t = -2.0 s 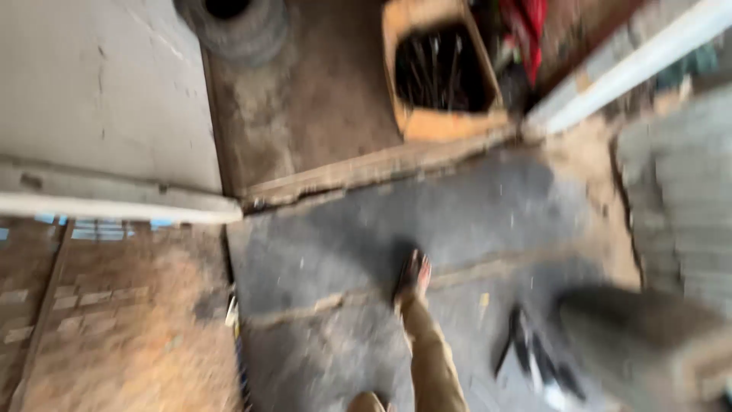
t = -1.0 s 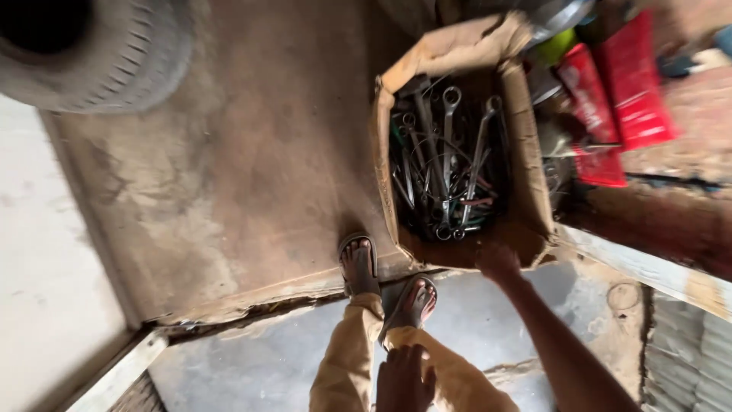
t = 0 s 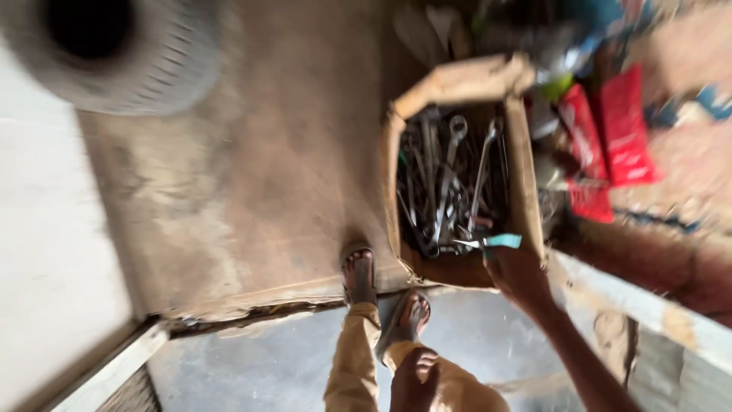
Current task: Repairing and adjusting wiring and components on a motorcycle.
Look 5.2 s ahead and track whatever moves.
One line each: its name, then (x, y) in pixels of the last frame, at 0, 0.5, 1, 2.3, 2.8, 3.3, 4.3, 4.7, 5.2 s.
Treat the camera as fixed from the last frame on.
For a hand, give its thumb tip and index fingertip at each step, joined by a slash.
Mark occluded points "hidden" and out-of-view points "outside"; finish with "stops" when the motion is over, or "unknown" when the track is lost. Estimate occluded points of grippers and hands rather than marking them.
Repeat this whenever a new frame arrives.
green-handled long-nose pliers: (489, 241) outside outside outside outside outside outside outside outside
left hand: (437, 368)/(432, 357) outside outside outside outside outside outside outside outside
right hand: (489, 269)/(497, 272) outside outside outside unknown

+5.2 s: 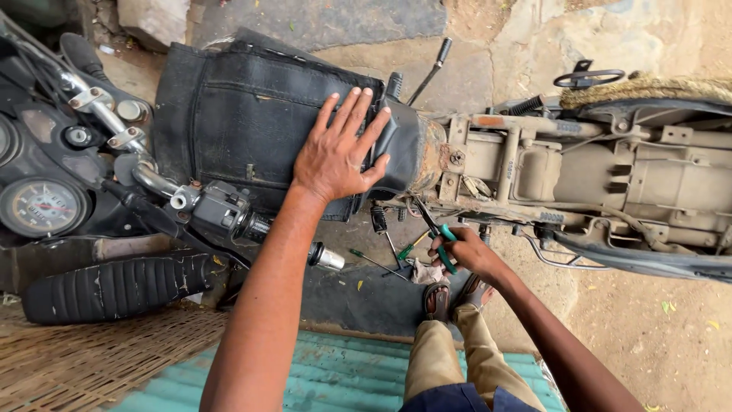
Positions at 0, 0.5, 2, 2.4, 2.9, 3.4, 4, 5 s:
green-handled long-nose pliers: (439, 235) (450, 280) (437, 230) (455, 264) (450, 224) (449, 217) (446, 214) (438, 197)
right hand: (444, 244)/(433, 246) (453, 288)/(451, 291) (447, 240)/(435, 245) (459, 270)/(463, 286) (462, 233)/(448, 239) (464, 234)/(463, 234) (451, 219)/(455, 231) (460, 204)/(460, 210)

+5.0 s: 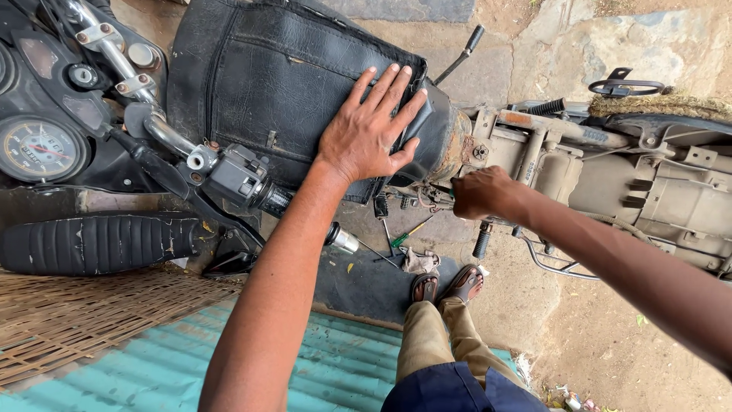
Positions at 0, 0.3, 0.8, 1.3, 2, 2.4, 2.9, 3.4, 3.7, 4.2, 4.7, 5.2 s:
green-handled long-nose pliers: (452, 188) (454, 195) (467, 275) (452, 231) (488, 277) (494, 284) (503, 280) (504, 277) (476, 219) (470, 215) stops
left hand: (415, 139)/(422, 88) (417, 135)/(425, 84) (416, 133)/(425, 84) (415, 133)/(426, 84) (446, 200)/(438, 201) (435, 193)/(429, 195) (425, 221)/(425, 222) (430, 196)/(427, 199) stops
right hand: (474, 198)/(473, 204) (475, 203)/(481, 209) (474, 289)/(473, 272) (460, 245)/(466, 236) (496, 295)/(497, 293) (504, 304)/(501, 289) (512, 301)/(511, 293) (509, 289)/(508, 289) (488, 241)/(489, 233) (483, 231)/(483, 214) (476, 227)/(479, 211) (478, 227)/(481, 213)

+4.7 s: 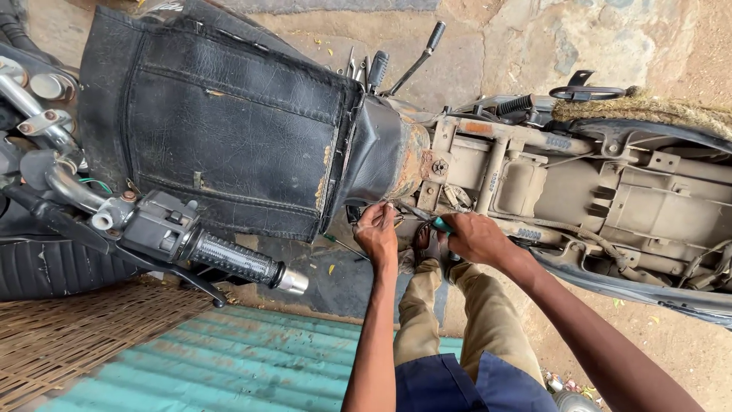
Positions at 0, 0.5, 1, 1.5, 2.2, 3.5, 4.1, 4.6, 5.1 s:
green-handled long-nose pliers: (435, 221) (436, 220) (410, 261) (470, 277) (483, 281) hidden hidden (491, 291) (462, 246)
black leather tank cover flap: (217, 130) (217, 130) (217, 130) (217, 130) (22, 15) (121, 1) outside outside (205, 77)
left hand: (387, 205)/(386, 203) (390, 205)/(388, 203) (393, 216)/(390, 211) (406, 215)/(403, 213) outside outside outside outside (401, 236)/(398, 226)
right hand: (439, 236)/(442, 219) (442, 234)/(445, 219) (429, 277)/(419, 257) (486, 295)/(477, 293) (495, 297)/(487, 295) unknown

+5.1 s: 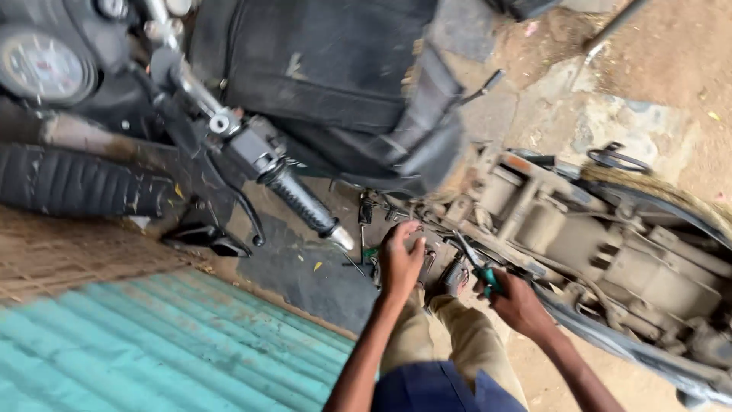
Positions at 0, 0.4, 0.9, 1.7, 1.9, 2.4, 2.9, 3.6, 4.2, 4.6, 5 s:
green-handled long-nose pliers: (482, 270) (474, 264) (484, 267) (495, 258) (487, 240) (478, 228) (478, 227) (484, 221) (481, 218) (479, 227) (470, 246)
left hand: (434, 245)/(433, 235) (432, 215)/(428, 214) (433, 218)/(427, 215) (435, 208)/(427, 207) (434, 209)/(426, 212) (427, 214)/(426, 209) (429, 214)/(428, 209) (427, 212)/(428, 208) (427, 215)/(425, 209) (431, 216)/(431, 212) (438, 221)/(437, 217)
right hand: (493, 295)/(482, 291) (487, 285)/(471, 279) (494, 286)/(483, 275) (506, 278)/(499, 275) (496, 254)/(483, 251) (490, 236)/(477, 239) (491, 237)/(476, 239) (507, 226)/(497, 233) (499, 220)/(491, 213) (483, 248)/(487, 238) (472, 264)/(468, 255)

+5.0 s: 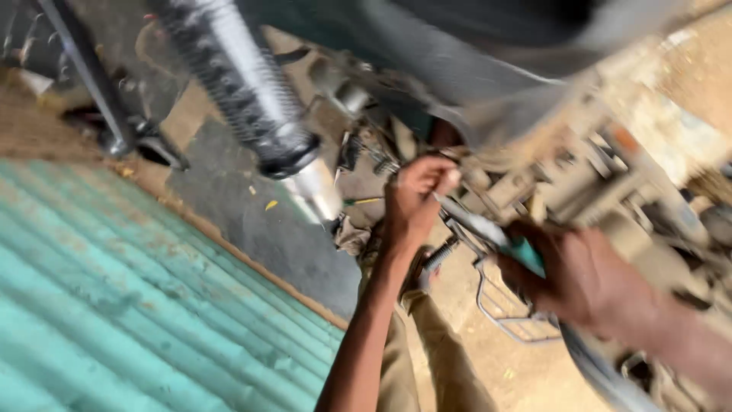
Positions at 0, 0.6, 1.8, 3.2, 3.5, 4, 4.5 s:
green-handled long-nose pliers: (506, 243) (506, 256) (480, 235) (381, 209) (363, 180) (375, 160) (408, 169)
left hand: (461, 190)/(459, 182) (445, 167)/(447, 161) (448, 180)/(448, 172) (386, 199)/(400, 185) (328, 242)/(342, 248) (196, 295)/(240, 307) unknown
right hand: (504, 273)/(496, 254) (503, 265)/(498, 275) (482, 237)/(447, 242) (413, 196)/(406, 193) (383, 171)/(373, 176) (406, 153)/(397, 146) (406, 167)/(400, 161)

